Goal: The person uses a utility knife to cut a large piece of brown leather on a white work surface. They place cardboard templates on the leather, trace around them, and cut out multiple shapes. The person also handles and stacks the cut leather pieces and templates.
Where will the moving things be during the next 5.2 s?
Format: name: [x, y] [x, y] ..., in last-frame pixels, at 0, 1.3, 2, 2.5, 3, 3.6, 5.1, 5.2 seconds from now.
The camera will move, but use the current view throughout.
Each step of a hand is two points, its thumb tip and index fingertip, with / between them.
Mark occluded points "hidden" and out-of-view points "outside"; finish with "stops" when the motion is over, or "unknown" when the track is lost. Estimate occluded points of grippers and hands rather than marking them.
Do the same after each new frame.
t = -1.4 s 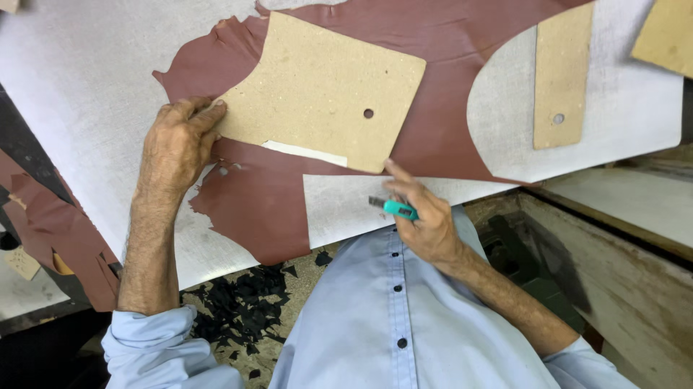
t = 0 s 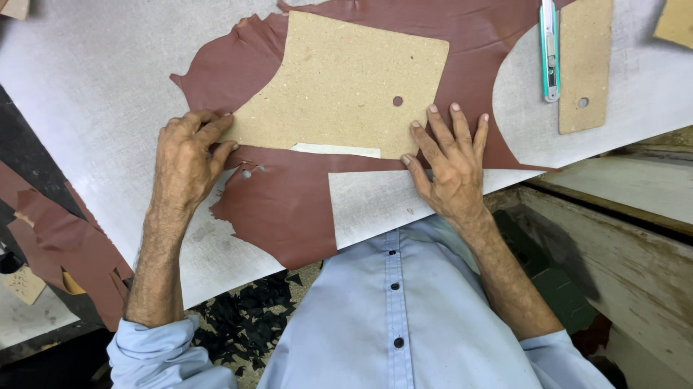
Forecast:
large pointed cardboard template with tape: [341, 89] [336, 101] [331, 99] [337, 98] [233, 173] [249, 164] [341, 102] [341, 102]
left hand: [235, 146]/[228, 120] [214, 147]/[215, 140] [207, 155]/[204, 143] [243, 150]/[236, 123] [247, 164]/[236, 132] [259, 165]/[233, 127] [240, 154]/[230, 130] [246, 161]/[232, 129]
right hand: [404, 160]/[416, 130] [424, 177]/[421, 174] [422, 175]/[420, 171] [410, 177]/[419, 152] [274, 280]/[275, 276] [284, 270]/[281, 264] [407, 186]/[409, 169] [407, 185]/[408, 168]

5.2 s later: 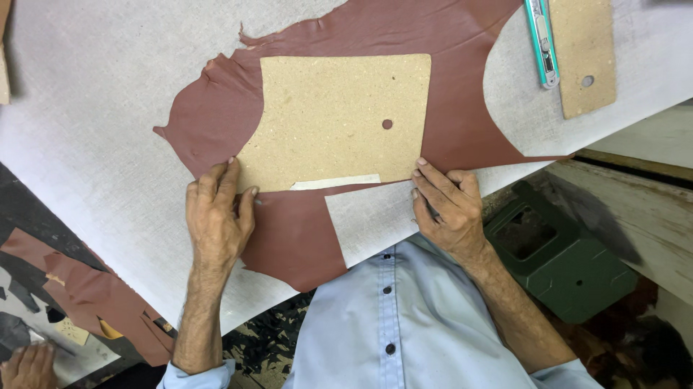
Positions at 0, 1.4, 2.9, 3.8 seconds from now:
large pointed cardboard template with tape: [336, 122] [338, 125] [312, 134] [312, 134]
teal utility knife: [540, 39] [540, 39] [304, 217] [289, 198]
left hand: [254, 190]/[234, 162] [267, 193]/[244, 159] [276, 141]/[287, 135] [287, 161]/[333, 114]
right hand: [418, 191]/[416, 174] [451, 175]/[457, 153] [327, 192]/[318, 186] [327, 203]/[309, 187]

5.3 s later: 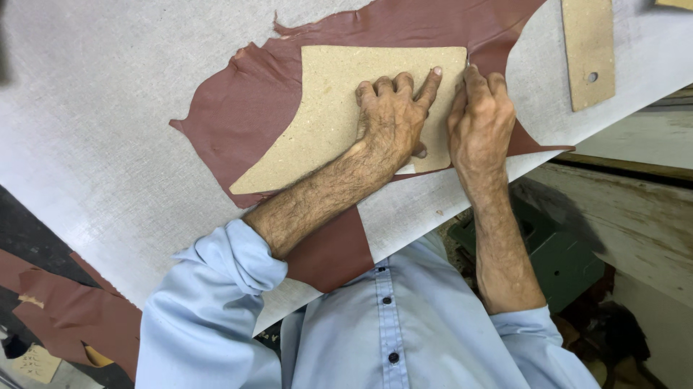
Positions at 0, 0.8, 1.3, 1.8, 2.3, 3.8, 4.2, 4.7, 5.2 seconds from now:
large pointed cardboard template with tape: [352, 113] [349, 111] [374, 116] [374, 114] [357, 111] stops
teal utility knife: [469, 67] [495, 152] [469, 178] [467, 177] [407, 78] [492, 79] [261, 161] [270, 152] [334, 47]
left hand: [422, 155]/[436, 73] [415, 136]/[421, 78] [287, 192]/[276, 170] [288, 184]/[278, 169] [415, 136]/[368, 90] [398, 174]/[344, 132] [394, 191]/[336, 148] [399, 197]/[352, 151] [398, 203]/[334, 157]
right hand: [469, 86]/[472, 69] [493, 156]/[506, 142] [453, 166]/[458, 151] [452, 167]/[458, 151] [415, 77]/[413, 64] [480, 73]/[479, 62] [281, 149]/[270, 143] [285, 163]/[254, 159] [349, 90]/[319, 99]

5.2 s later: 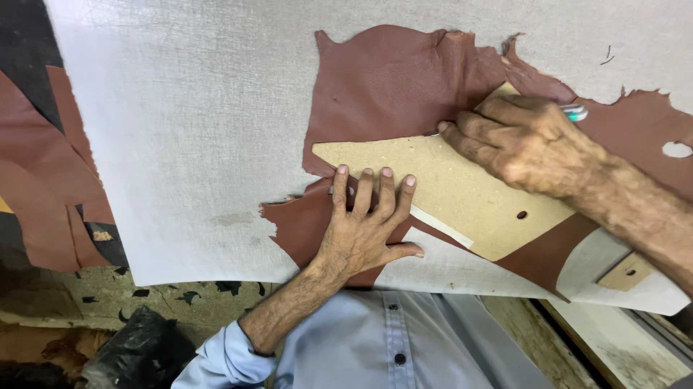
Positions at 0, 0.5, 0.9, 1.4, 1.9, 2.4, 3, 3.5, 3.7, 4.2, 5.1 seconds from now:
large pointed cardboard template with tape: [476, 184] [476, 184] [476, 184] [476, 184] [476, 184] [487, 183] [581, 331] [448, 353] [459, 376] [446, 368] hidden
teal utility knife: [531, 119] [588, 28] [579, 194] [326, 197] [392, 225] [442, 247] [421, 348] [394, 360] [406, 370] [429, 343] [500, 260]
left hand: [423, 254]/[409, 181] [420, 254]/[406, 184] [422, 248]/[410, 172] [419, 126]/[445, 127] [409, 140]/[441, 127] [368, 168]/[399, 113] [471, 316]/[477, 294] [350, 298]/[341, 275] [328, 291]/[312, 278] [329, 298]/[311, 271] [358, 307]/[350, 289]
right hand: [479, 141]/[449, 128] [562, 80]/[526, 80] [566, 181]/[575, 175] [317, 184]/[321, 167] [313, 188]/[316, 175] [432, 227]/[462, 224] [477, 340]/[479, 303] [425, 356]/[423, 357] [436, 373]/[432, 374] [395, 314]/[393, 306] [496, 251]/[511, 241]

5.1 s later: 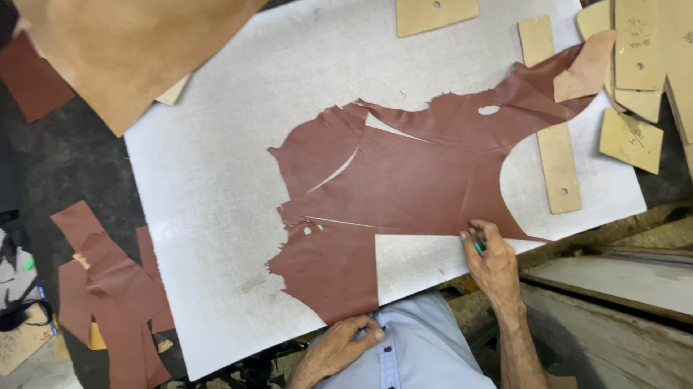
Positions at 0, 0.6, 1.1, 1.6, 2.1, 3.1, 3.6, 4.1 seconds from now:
teal utility knife: [478, 243] [477, 232] [493, 225] [498, 205] [500, 213] [494, 227] [482, 232] [506, 206]
large reddish-brown leather hide: [406, 184] [406, 184] [406, 184] [381, 175] [396, 166] [388, 174] [379, 175] [389, 178]
left hand: [383, 335]/[378, 334] [399, 322]/[385, 335] [412, 325]/[399, 337] [338, 268]/[311, 261] [282, 230]/[273, 224] [385, 213]/[359, 164] [468, 210]/[446, 153] [421, 199]/[394, 154]
right hand: [467, 237]/[475, 226] [460, 228]/[465, 225] [469, 224]/[473, 221] [470, 203]/[482, 205] [472, 209]/[478, 210] [470, 221]/[477, 222] [461, 229]/[463, 226] [491, 203]/[498, 192]

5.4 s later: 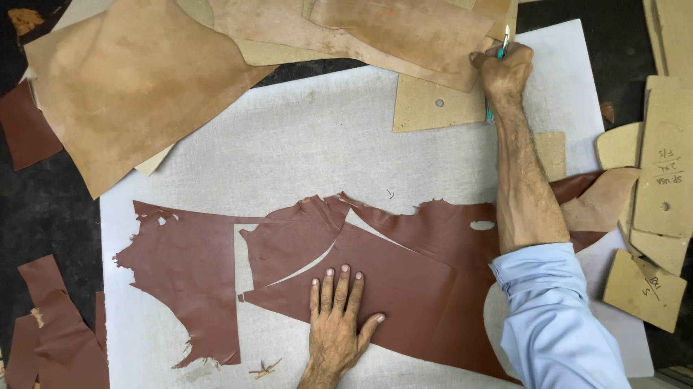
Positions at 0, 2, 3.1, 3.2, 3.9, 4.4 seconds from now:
teal utility knife: [499, 63] hidden [471, 280] [472, 282] [407, 123] [437, 88]
large reddish-brown leather hide: [363, 270] [363, 270] [263, 243] [273, 244] stops
large tan leather panel stack: [135, 86] [135, 86] [135, 86] [135, 86] [111, 87] [123, 79]
stack of narrow tan leather pieces and templates: [384, 30] hidden [318, 48] [318, 48] [318, 48] [357, 15]
left hand: [382, 317]/[358, 277] [342, 331]/[319, 302] [190, 253]/[157, 238] [190, 212]/[153, 190] [220, 138]/[202, 113] [284, 73]/[271, 43]
right hand: [473, 52]/[485, 55] [475, 222]/[489, 210] [457, 279]/[471, 281] [455, 278]/[470, 282] [396, 131]/[410, 105] [412, 69]/[404, 50]

